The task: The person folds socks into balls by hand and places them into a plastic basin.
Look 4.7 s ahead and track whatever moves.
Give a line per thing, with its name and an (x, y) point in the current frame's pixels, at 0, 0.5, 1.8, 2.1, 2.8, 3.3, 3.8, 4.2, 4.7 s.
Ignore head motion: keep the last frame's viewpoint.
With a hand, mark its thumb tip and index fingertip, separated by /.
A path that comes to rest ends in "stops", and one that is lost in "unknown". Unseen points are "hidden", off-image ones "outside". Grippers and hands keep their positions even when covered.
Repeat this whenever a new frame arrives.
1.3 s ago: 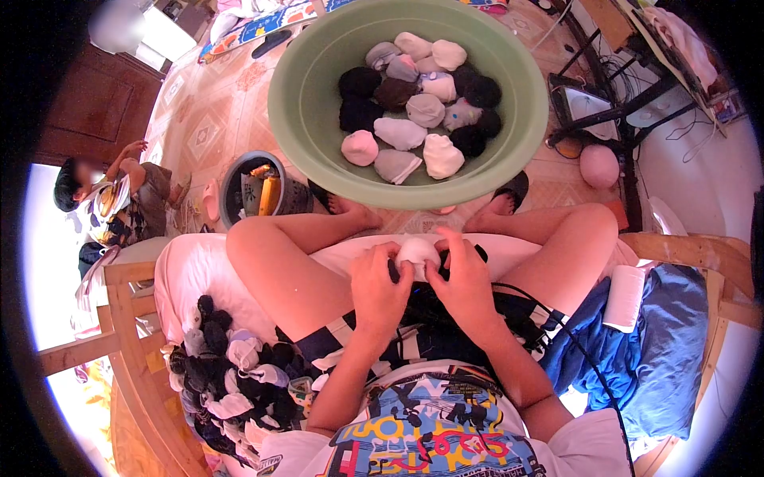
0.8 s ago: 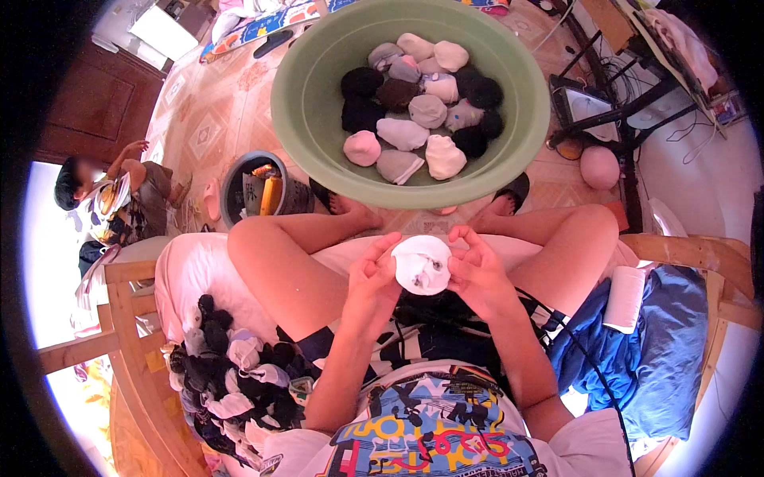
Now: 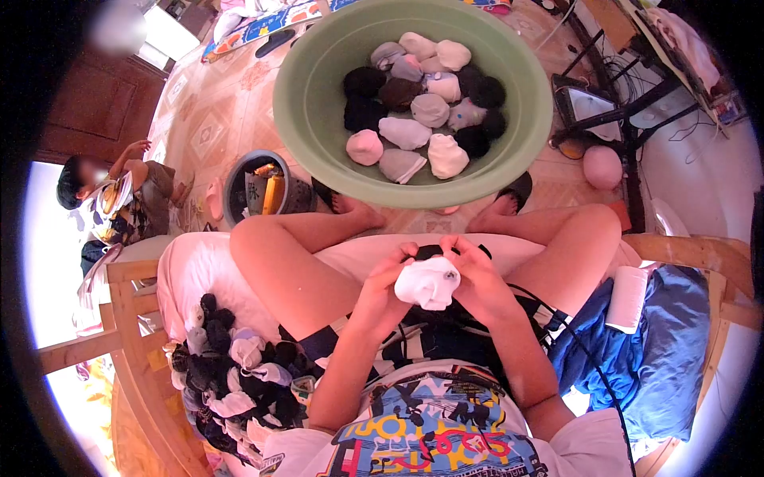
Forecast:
white sock bundle: (427, 281) (434, 258) (428, 251) (424, 263) (426, 277) (416, 260) (422, 253) (421, 252) (428, 250)
left hand: (408, 258)/(418, 254) (426, 267)/(404, 238) (413, 260)/(400, 235) (407, 258)/(402, 234) (400, 264)/(412, 250) (408, 268)/(396, 245) (416, 269)/(395, 242) (408, 264)/(391, 244) (412, 262)/(392, 242)
right hand: (451, 251)/(445, 251) (465, 240)/(458, 237) (446, 253)/(462, 229) (450, 255)/(449, 239) (456, 256)/(445, 247) (442, 259)/(444, 236) (433, 264)/(448, 239) (434, 264)/(451, 235) (444, 252)/(477, 215)

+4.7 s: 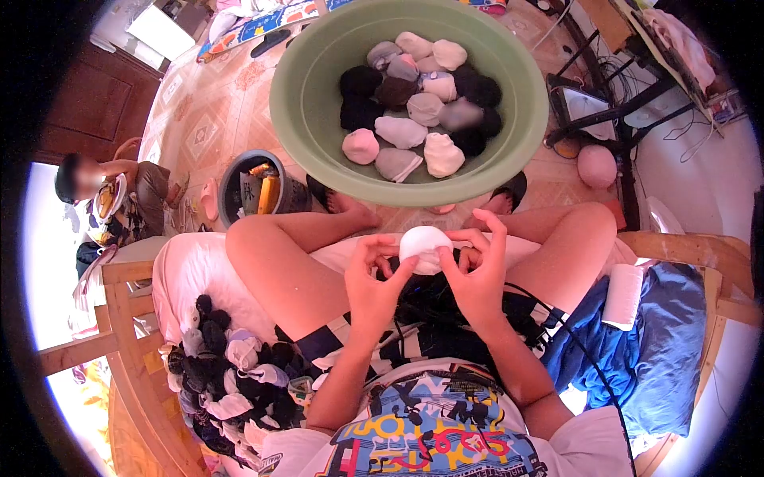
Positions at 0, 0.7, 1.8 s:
white sock bundle: (425, 248) (416, 272) (422, 259)
left hand: (409, 260)/(389, 241) (384, 266)/(401, 241) (426, 282)/(408, 238)
right hand: (442, 250)/(475, 213) (451, 258)/(441, 241) (442, 270)/(439, 235)

